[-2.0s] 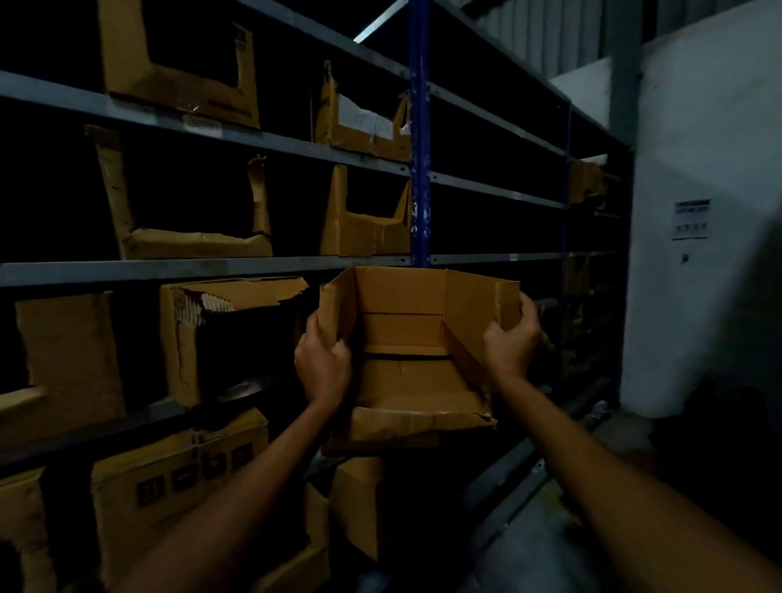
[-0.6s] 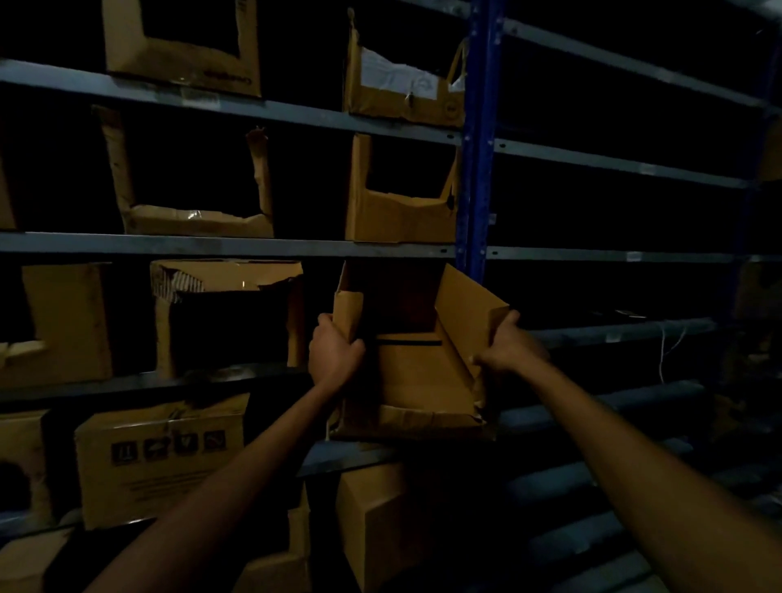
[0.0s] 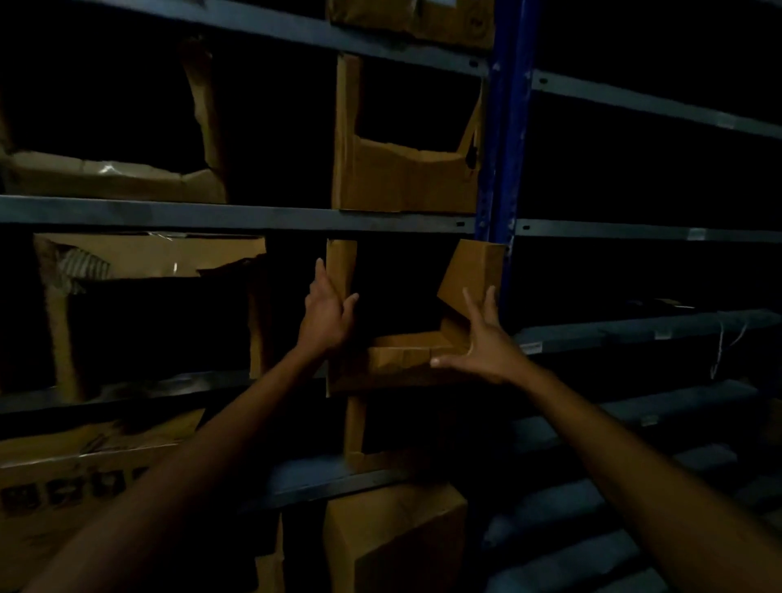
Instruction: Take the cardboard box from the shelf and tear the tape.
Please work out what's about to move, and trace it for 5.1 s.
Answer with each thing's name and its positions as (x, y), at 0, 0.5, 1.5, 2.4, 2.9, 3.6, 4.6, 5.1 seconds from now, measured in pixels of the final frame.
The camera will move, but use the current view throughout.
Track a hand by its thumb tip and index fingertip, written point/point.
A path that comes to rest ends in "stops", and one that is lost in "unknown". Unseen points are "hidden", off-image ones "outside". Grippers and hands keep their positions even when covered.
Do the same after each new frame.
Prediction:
open-front cardboard box with low taped lip: (413, 320) (401, 301) (400, 296) stops
left hand: (357, 294)/(316, 261) (392, 350)/(387, 304) (400, 347)/(378, 328) (402, 346)/(380, 326) (411, 333)/(379, 332) (382, 339)/(374, 304) (58, 368)/(7, 301) (93, 323)/(19, 318)
right hand: (432, 364)/(467, 287) (423, 344)/(424, 308) (416, 339)/(420, 323) (414, 345)/(422, 323) (415, 342)/(417, 326) (407, 334)/(412, 291) (212, 356)/(233, 296) (235, 317)/(289, 292)

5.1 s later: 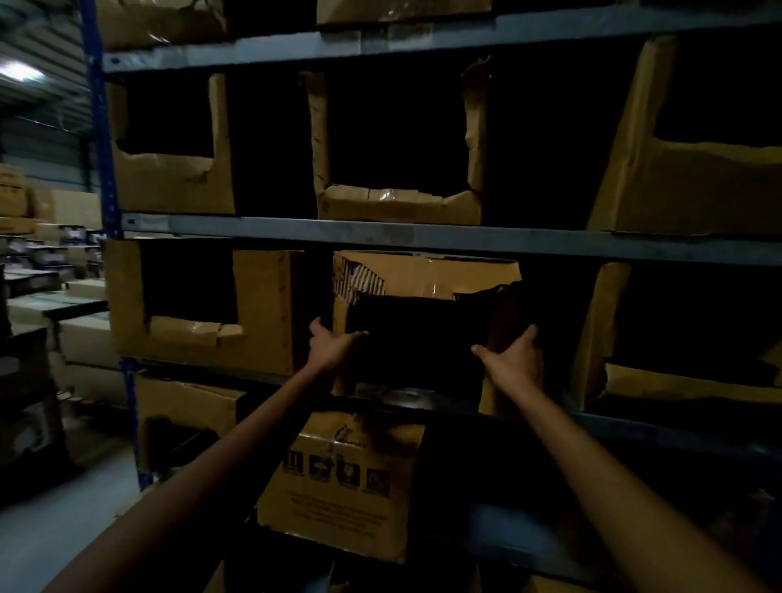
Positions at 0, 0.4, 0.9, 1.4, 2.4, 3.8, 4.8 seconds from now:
open-front cardboard box with torn corrugated patch: (422, 328) (417, 325) (404, 334) (380, 378) (86, 520) outside outside
left hand: (363, 331)/(315, 318) (346, 355)/(334, 347) (314, 370)/(309, 363) (276, 413)/(279, 374) (16, 495)/(68, 404) outside outside
right hand: (478, 345)/(535, 325) (487, 372)/(497, 370) (475, 407)/(503, 388) (461, 502)/(499, 482) outside unknown

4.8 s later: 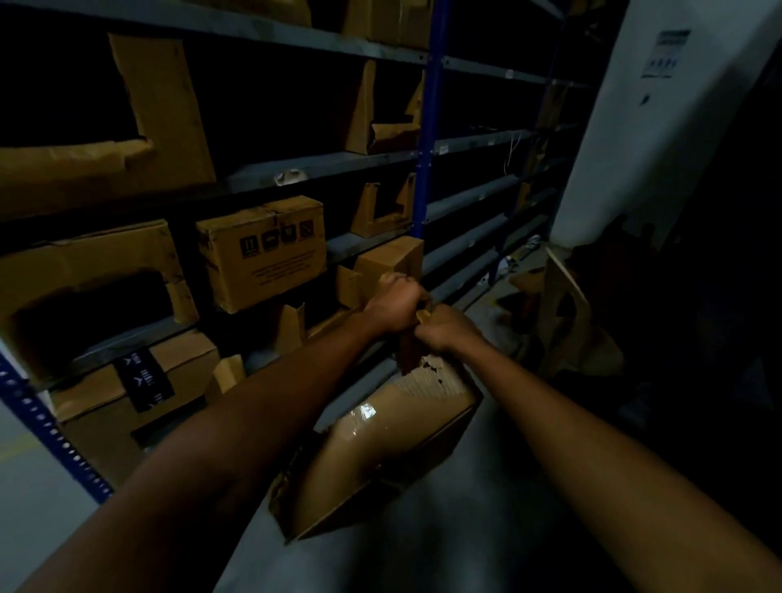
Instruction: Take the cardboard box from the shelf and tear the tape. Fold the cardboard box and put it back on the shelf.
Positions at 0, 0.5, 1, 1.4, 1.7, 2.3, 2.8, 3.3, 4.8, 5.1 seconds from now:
open-front cardboard box with torn corrugated patch: (379, 434) (414, 415) (452, 304) (478, 209) (469, 126) (358, 88) (346, 90) (367, 106) (327, 115) (337, 108)
left hand: (421, 314)/(423, 316) (398, 281)/(394, 254) (395, 250)/(367, 252) (383, 160)/(379, 155) (356, 72)/(352, 66) (221, 27)/(212, 16) (223, 54)/(207, 37) (288, 92)/(250, 66) (282, 113)/(250, 82) (296, 103)/(264, 71)
right hand: (418, 330)/(423, 333) (488, 318)/(500, 327) (560, 254)/(569, 258) (609, 201)/(606, 200) (601, 126)/(595, 124) (488, 79)/(478, 79) (470, 76)/(464, 72) (449, 94)/(450, 93) (358, 134)/(361, 124) (352, 126)/(360, 113)

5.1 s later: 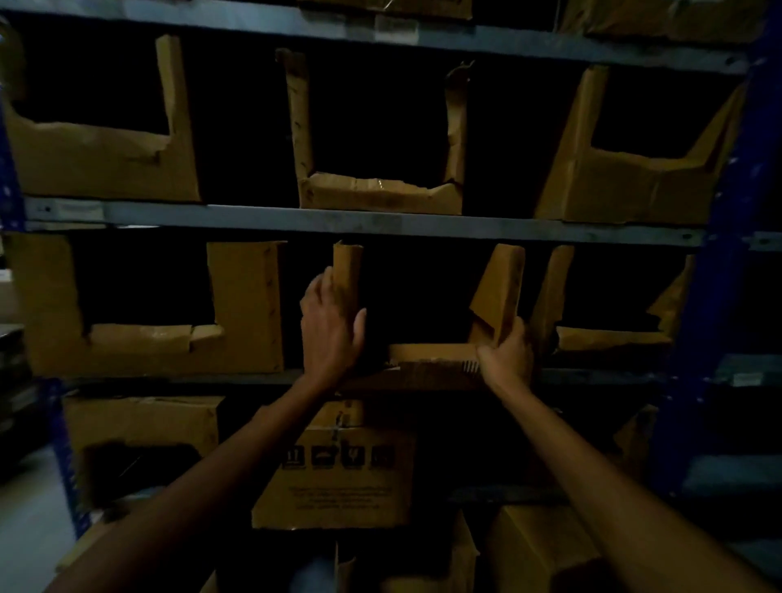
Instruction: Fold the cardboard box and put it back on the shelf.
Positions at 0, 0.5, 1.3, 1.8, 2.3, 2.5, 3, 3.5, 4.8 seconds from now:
open-front cardboard box with torn corrugated patch: (422, 320) (430, 321) (393, 308) (392, 308) (394, 310) (394, 310) (388, 306) stops
left hand: (365, 308)/(330, 271) (408, 368)/(412, 341) (371, 352)/(360, 336) (371, 352)/(363, 343) (384, 349)/(372, 342) (394, 342)/(369, 337) (376, 328)/(374, 302) (379, 288)/(367, 250) (6, 326)/(8, 286)
right hand: (474, 339)/(506, 318) (447, 382)/(450, 361) (385, 352)/(404, 345) (384, 350)/(403, 344) (398, 325)/(407, 344) (402, 326)/(404, 331) (409, 334)/(411, 294) (427, 304)/(436, 247) (121, 339)/(129, 278)

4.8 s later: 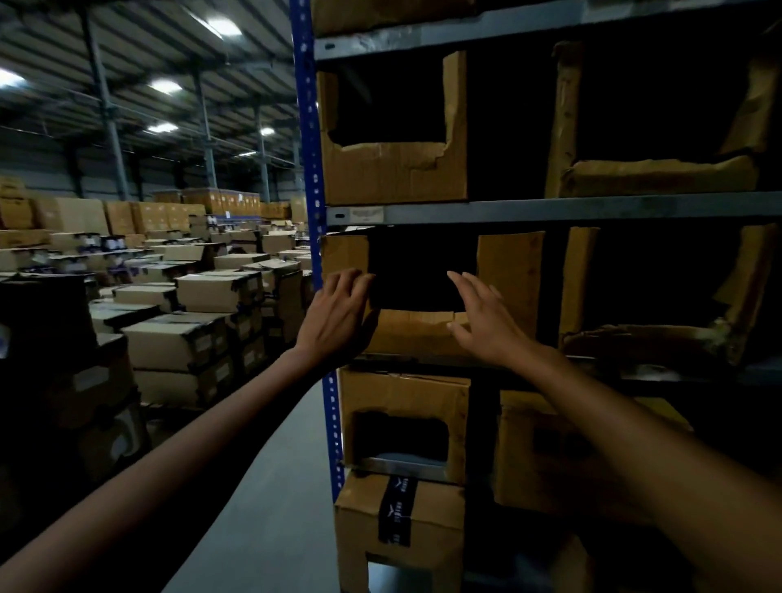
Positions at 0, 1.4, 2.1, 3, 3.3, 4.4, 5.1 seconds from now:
wide cardboard box with U-shaped cutout: (428, 297) (449, 299) (442, 295) (440, 300) (438, 302) (453, 292) (453, 292)
left hand: (380, 309)/(369, 278) (403, 325)/(405, 316) (406, 323)/(409, 306) (408, 330)/(410, 316) (427, 312)/(409, 313) (417, 326)/(409, 302) (522, 374)/(522, 343)
right hand: (449, 322)/(451, 270) (426, 353)/(434, 322) (428, 341)/(431, 315) (428, 341)/(430, 311) (427, 337)/(430, 315) (423, 358)/(434, 310) (542, 404)/(570, 348)

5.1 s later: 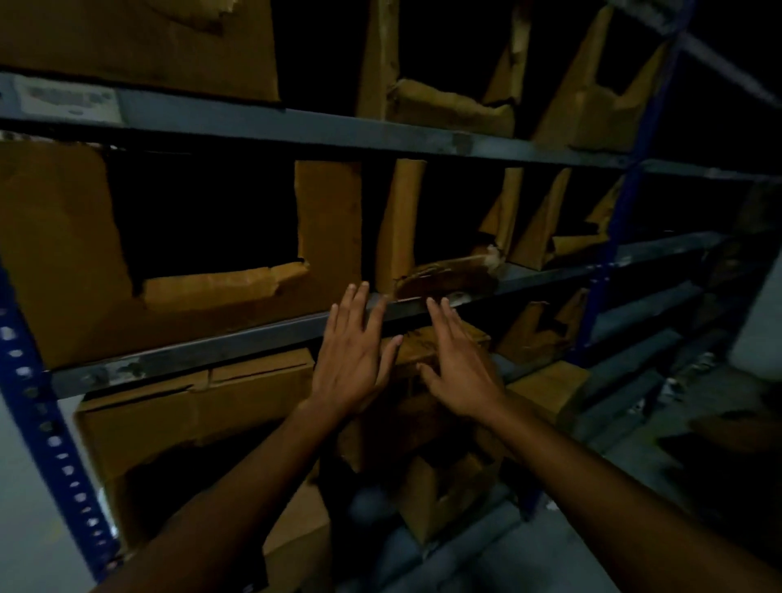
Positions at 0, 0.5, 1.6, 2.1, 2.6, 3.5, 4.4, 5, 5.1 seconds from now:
left hand: (400, 335)/(383, 299) (639, 354)/(609, 322) (581, 343)/(579, 325) (555, 346)/(545, 329) (528, 342)/(519, 346) (548, 351)/(533, 345) (539, 351)/(528, 346) (572, 358)/(557, 335) (568, 370)/(551, 342)
right hand: (415, 361)/(433, 293) (653, 376)/(674, 319) (608, 351)/(601, 321) (569, 343)/(553, 327) (549, 334)/(542, 337) (557, 347)/(548, 341) (548, 347)/(542, 340) (570, 357)/(557, 334) (570, 364)/(556, 338)

